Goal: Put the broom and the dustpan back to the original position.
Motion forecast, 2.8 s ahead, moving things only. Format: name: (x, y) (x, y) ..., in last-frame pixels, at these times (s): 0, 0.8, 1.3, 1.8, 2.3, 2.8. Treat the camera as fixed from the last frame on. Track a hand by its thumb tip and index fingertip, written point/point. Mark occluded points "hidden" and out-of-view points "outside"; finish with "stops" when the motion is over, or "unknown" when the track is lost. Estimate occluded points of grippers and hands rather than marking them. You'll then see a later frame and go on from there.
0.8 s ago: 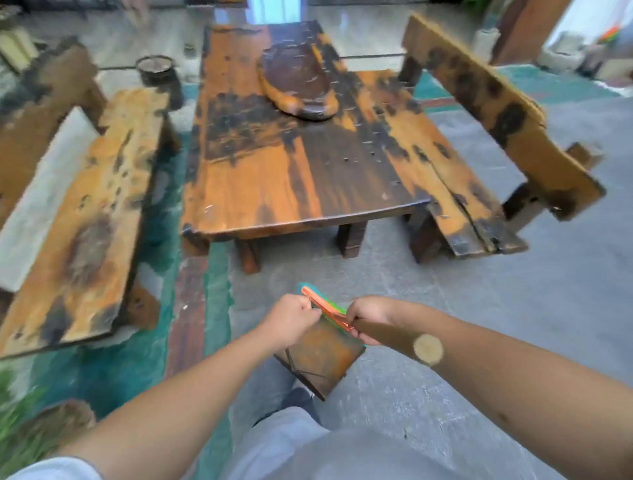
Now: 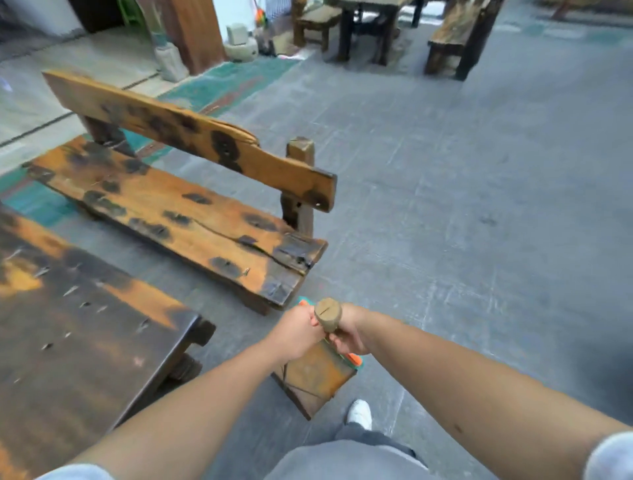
orange and green broom with wooden handle: (329, 321) (391, 133) (362, 103) (303, 102) (272, 118) (261, 132)
rusty metal dustpan: (315, 377) (383, 165) (367, 111) (311, 101) (261, 125) (273, 138)
left hand: (326, 325)/(320, 336) (383, 146)/(379, 137) (357, 102)/(358, 94) (301, 99)/(302, 97) (276, 124)/(276, 127) (276, 142)/(278, 144)
right hand: (316, 320)/(325, 327) (384, 143)/(388, 142) (360, 104)/(362, 101) (302, 102)/(300, 102) (272, 120)/(271, 119) (265, 134)/(266, 131)

